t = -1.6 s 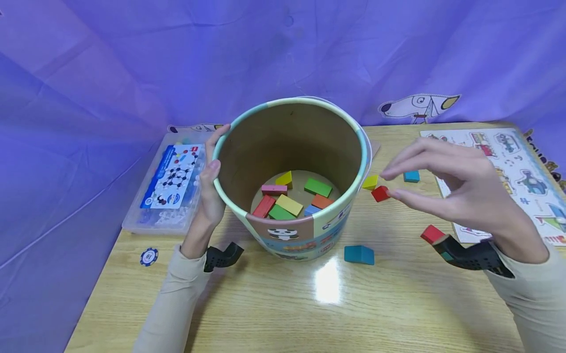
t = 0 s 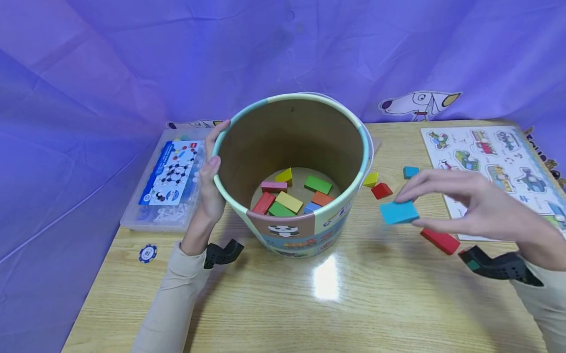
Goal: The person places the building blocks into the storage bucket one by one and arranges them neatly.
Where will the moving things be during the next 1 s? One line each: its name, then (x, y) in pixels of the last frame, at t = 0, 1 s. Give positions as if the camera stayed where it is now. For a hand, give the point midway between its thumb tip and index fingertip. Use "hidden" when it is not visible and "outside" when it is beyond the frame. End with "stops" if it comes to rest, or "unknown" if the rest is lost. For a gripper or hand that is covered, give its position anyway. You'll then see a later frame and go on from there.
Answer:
teal rectangular block: (399, 212) (326, 154)
right hand: (404, 215) (326, 128)

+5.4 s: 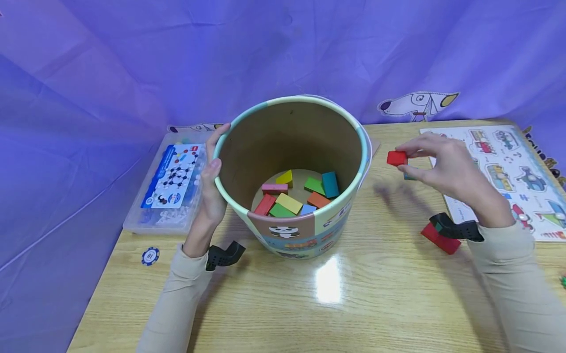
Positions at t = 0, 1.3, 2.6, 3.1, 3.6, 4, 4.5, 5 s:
small red block: (397, 158) (298, 194) stops
small teal square block: (409, 176) (409, 176) (404, 164) (372, 114) (326, 135) hidden hidden hidden
right hand: (394, 160) (358, 120) (399, 162) (373, 122) (332, 137) (355, 145) (418, 199) (431, 236)

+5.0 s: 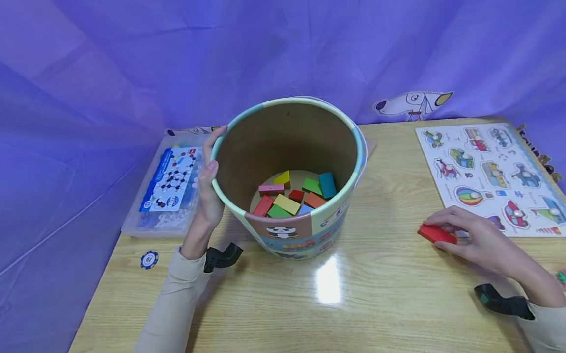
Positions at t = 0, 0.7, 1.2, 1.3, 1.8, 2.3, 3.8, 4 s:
long red rectangular block: (437, 234) (408, 224) (414, 161) (397, 148) (308, 146) (310, 207) stops
small blue block: hidden hidden hidden hidden hidden hidden (387, 142) (380, 112)
right hand: (428, 234) (401, 225) (411, 167) (397, 154) (306, 150) (346, 119) (377, 142) (373, 120)

